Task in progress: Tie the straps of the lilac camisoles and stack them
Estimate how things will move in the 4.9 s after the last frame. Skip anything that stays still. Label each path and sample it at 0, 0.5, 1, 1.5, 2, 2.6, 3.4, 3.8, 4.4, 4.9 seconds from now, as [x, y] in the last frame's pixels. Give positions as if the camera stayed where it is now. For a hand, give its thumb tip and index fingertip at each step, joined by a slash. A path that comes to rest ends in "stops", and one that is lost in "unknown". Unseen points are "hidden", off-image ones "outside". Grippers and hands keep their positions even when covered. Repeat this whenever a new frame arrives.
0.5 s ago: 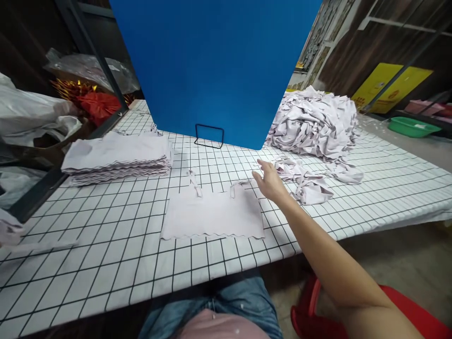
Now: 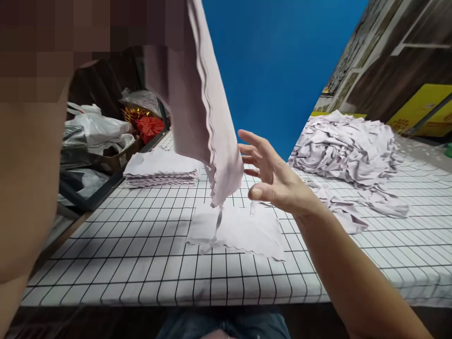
lilac camisole with scalloped hem: hidden [209, 94] [231, 110] [234, 221] [235, 223] [232, 225] [225, 220] [226, 228] [242, 230] [226, 243]
right hand: [246, 197]/[244, 134] [235, 174]/[234, 165] [293, 110]/[296, 114] [282, 236]/[278, 238] [288, 251]/[283, 251] [268, 244]/[269, 247] [225, 241]/[232, 242] [227, 201]/[234, 209] [242, 188]/[246, 198] [235, 208]/[230, 192]

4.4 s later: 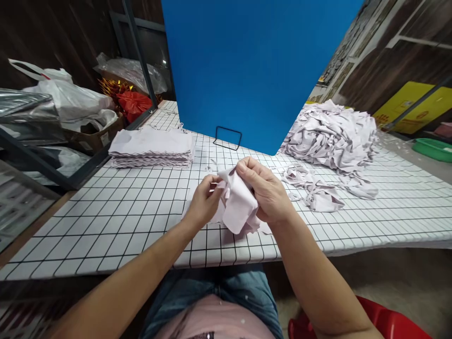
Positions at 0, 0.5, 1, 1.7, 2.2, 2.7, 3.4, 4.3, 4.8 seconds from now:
lilac camisole with scalloped hem: [237, 202] [223, 213] [205, 209] [224, 183] [214, 167] [201, 207] [205, 197] [238, 188] [243, 192]
left hand: [229, 184]/[226, 184] [225, 161]/[226, 170] [213, 160]/[206, 166] [215, 188]/[212, 188] [219, 194]/[215, 193] [200, 168]/[200, 177] [191, 161]/[193, 169] [225, 196]/[213, 193] unknown
right hand: [241, 159]/[244, 171] [234, 179]/[227, 166] [213, 195]/[223, 195] [232, 146]/[229, 154] [238, 135]/[230, 128] [224, 203]/[227, 208] [248, 198]/[248, 193] [291, 186]/[284, 177] [298, 179]/[302, 179]

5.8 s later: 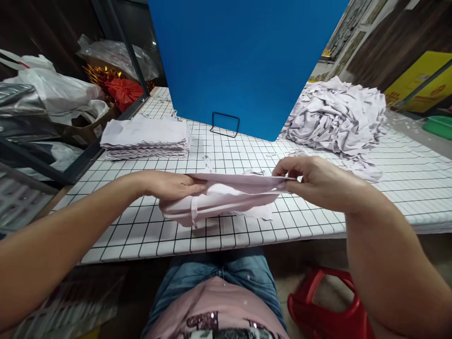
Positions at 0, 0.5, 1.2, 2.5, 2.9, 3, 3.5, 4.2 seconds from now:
lilac camisole with scalloped hem: [222, 196] [223, 205] [219, 216] [226, 207] [230, 214] [235, 206] [220, 203] [233, 206]
left hand: [207, 189]/[206, 191] [205, 187]/[211, 200] [200, 210]/[195, 220] [200, 192]/[200, 200] [192, 269]/[195, 242] [200, 255]/[202, 235] [218, 195]/[217, 181] [243, 176]/[244, 151]
right hand: [284, 184]/[278, 185] [291, 186]/[284, 189] [285, 185]/[275, 184] [288, 177]/[280, 175] [279, 179]/[272, 176] [275, 171]/[270, 167] [230, 193]/[234, 190] [244, 176]/[246, 182]

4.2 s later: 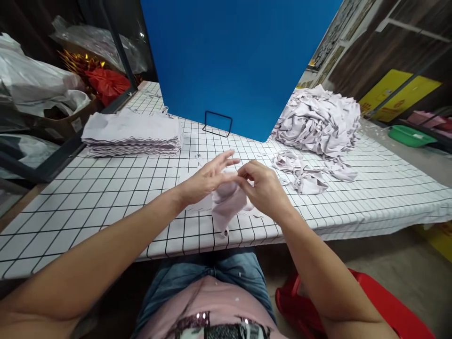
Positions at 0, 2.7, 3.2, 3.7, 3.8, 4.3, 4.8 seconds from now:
lilac camisole with scalloped hem: [227, 203] [233, 75] [218, 182] [220, 189] [220, 192] [215, 195] [213, 194]
left hand: [238, 174]/[238, 150] [167, 27]/[171, 40] [178, 188]/[174, 188] [176, 207]/[181, 199] [182, 199]/[185, 196] [252, 193]/[252, 180] [251, 193]/[253, 179]
right hand: [238, 174]/[239, 180] [309, 83]/[311, 77] [265, 192]/[261, 191] [263, 218]/[257, 212] [264, 208]/[261, 207] [236, 159]/[240, 159] [268, 193]/[251, 174]

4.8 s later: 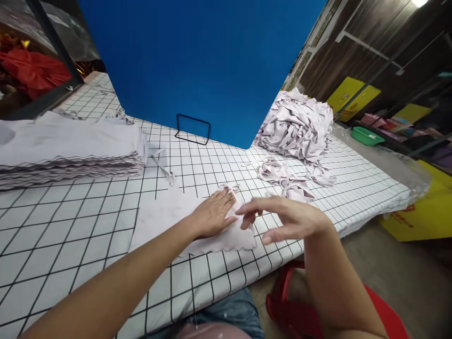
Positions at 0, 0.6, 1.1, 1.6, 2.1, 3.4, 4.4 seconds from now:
left hand: [238, 219]/[240, 197] [239, 218]/[240, 202] [239, 218]/[239, 204] [238, 213]/[239, 201] [228, 185]/[228, 184] [220, 208]/[215, 214] [217, 207]/[212, 215]
right hand: [264, 239]/[239, 211] [231, 194]/[241, 200] [270, 237]/[263, 241] [259, 206]/[256, 208] [229, 181]/[229, 185] [221, 200]/[224, 204] [220, 202]/[222, 207]

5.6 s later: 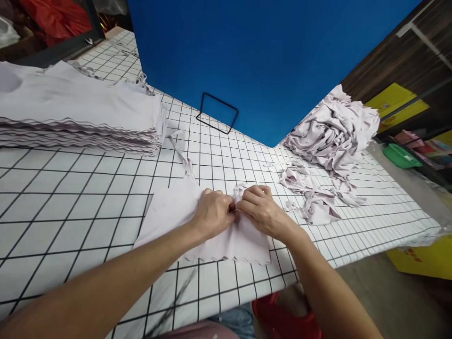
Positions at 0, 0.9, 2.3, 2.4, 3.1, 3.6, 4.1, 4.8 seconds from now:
lilac camisole with scalloped hem: [203, 226] [206, 224] [210, 224] [212, 226] [204, 228] [204, 237] [200, 232] [199, 233]
left hand: [232, 211]/[231, 217] [243, 210]/[236, 216] [252, 227]/[253, 203] [252, 222]/[251, 198] [196, 209]/[207, 187] [196, 209]/[206, 186] [197, 205]/[205, 179] [197, 202]/[206, 176]
right hand: [245, 206]/[241, 215] [248, 180]/[244, 182] [256, 172]/[254, 173] [241, 161]/[241, 165] [192, 140]/[192, 149] [211, 246]/[193, 240] [195, 228]/[210, 228] [192, 211]/[206, 210]

